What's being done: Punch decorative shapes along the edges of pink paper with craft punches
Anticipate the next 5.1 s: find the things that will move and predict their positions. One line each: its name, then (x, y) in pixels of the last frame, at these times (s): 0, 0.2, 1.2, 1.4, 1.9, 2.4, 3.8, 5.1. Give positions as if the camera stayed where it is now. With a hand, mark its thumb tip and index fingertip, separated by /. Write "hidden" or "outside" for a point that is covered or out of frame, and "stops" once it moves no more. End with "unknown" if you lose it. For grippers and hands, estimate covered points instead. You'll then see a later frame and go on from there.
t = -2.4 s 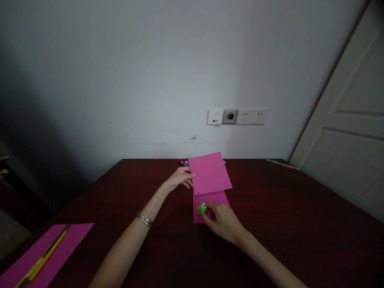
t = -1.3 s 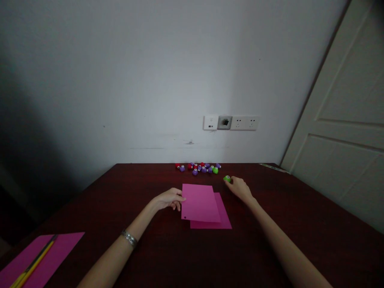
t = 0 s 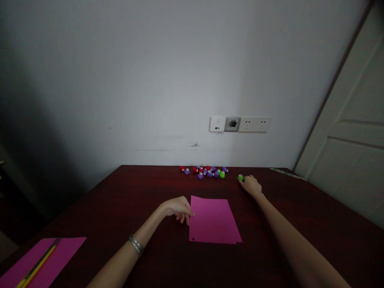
purple craft punch: (200, 176) (200, 176) (200, 176) (200, 176) (201, 175) (201, 175) (204, 193) (220, 210)
left hand: (195, 216)/(191, 222) (196, 216)/(190, 221) (199, 178)/(196, 174) (203, 181)/(198, 174) (203, 177)/(198, 175) (203, 177)/(199, 177) (204, 196)/(201, 195) unknown
right hand: (239, 180)/(243, 181) (240, 178)/(246, 178) (225, 192)/(223, 191) (225, 192)/(223, 191) (225, 192)/(223, 191) (225, 192)/(223, 191) (225, 192)/(222, 191) (220, 201)/(218, 207)

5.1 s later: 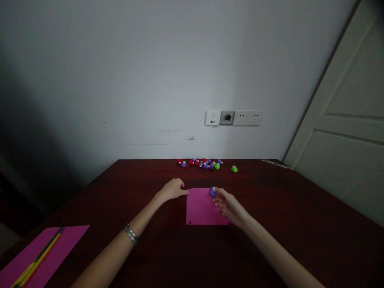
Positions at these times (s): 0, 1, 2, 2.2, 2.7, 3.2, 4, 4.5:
pink paper sheet: (205, 206) (205, 206) (204, 174) (208, 165) (212, 171) (211, 173) stops
right hand: (214, 188)/(212, 194) (214, 193)/(212, 199) (215, 192)/(215, 197) (216, 195)/(214, 203) stops

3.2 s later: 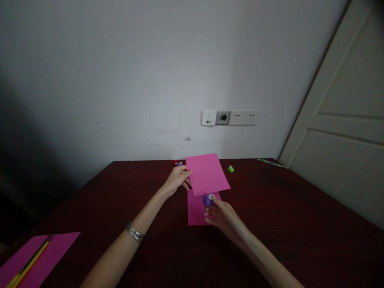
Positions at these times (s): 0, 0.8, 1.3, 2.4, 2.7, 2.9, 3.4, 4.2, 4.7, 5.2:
pink paper sheet: (207, 174) (208, 176) (208, 176) (214, 179) stops
left hand: (194, 172)/(194, 174) (195, 173)/(195, 174) (195, 174)/(196, 174) (200, 177)/(201, 178) (200, 176)/(201, 178) (200, 177)/(201, 178) (201, 177)/(202, 178) (202, 179)/(203, 179) (201, 179)/(202, 182) (201, 179)/(202, 182)

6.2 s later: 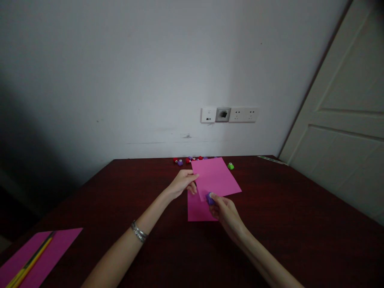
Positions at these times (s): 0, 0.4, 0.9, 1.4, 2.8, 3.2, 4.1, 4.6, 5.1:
pink paper sheet: (214, 178) (214, 178) (215, 179) (217, 180) (215, 192) (215, 194) (213, 191) (210, 187) (210, 182)
left hand: (201, 175)/(203, 178) (202, 176)/(203, 178) (203, 175)/(203, 180) (202, 175)/(204, 183) (209, 200)/(207, 206) (209, 199)/(205, 207) (197, 183)/(204, 195) (206, 178)/(204, 186) (203, 177)/(203, 183)
right hand: (211, 194)/(212, 206) (212, 194)/(212, 205) (211, 194)/(212, 206) (211, 194)/(212, 207) (211, 196)/(209, 207) (210, 199)/(205, 209) (212, 196)/(209, 206) stops

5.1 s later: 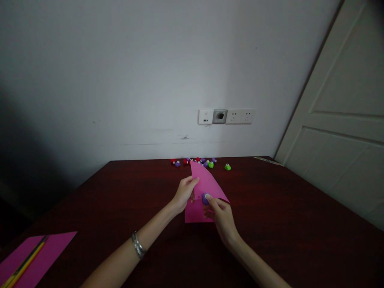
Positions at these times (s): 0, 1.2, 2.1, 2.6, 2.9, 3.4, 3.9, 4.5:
pink paper sheet: (207, 183) (201, 176) (202, 201) stops
purple craft punch: (205, 198) (219, 191) (218, 188) (227, 182) (231, 175) (227, 172) stops
left hand: (200, 178)/(201, 183) (188, 177)/(189, 179) (187, 201)/(186, 205) (188, 204)/(184, 208) stops
right hand: (208, 197)/(204, 206) (224, 189)/(219, 190) (221, 185)/(220, 184) (225, 184)/(226, 182) (229, 177)/(230, 175) (226, 173)/(227, 172) unknown

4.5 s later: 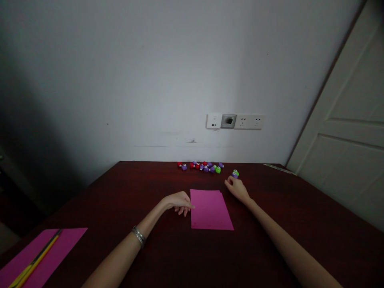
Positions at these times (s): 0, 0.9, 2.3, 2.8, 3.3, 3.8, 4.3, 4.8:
red craft punch: (179, 165) (179, 165) (178, 162) (189, 158) (206, 174) (209, 180) (216, 183) (222, 197)
left hand: (195, 208)/(189, 213) (174, 167)/(174, 165) (180, 163)/(180, 162) (189, 160)/(188, 154) (204, 179)/(203, 171) (208, 184)/(207, 177) (210, 190)/(211, 180) (196, 205)/(193, 186)
right hand: (227, 181)/(230, 185) (224, 189)/(227, 192) (224, 187)/(226, 192) (224, 188)/(226, 192) (222, 185)/(222, 186) (210, 184)/(206, 181) (212, 185)/(211, 185) (219, 196)/(219, 202)

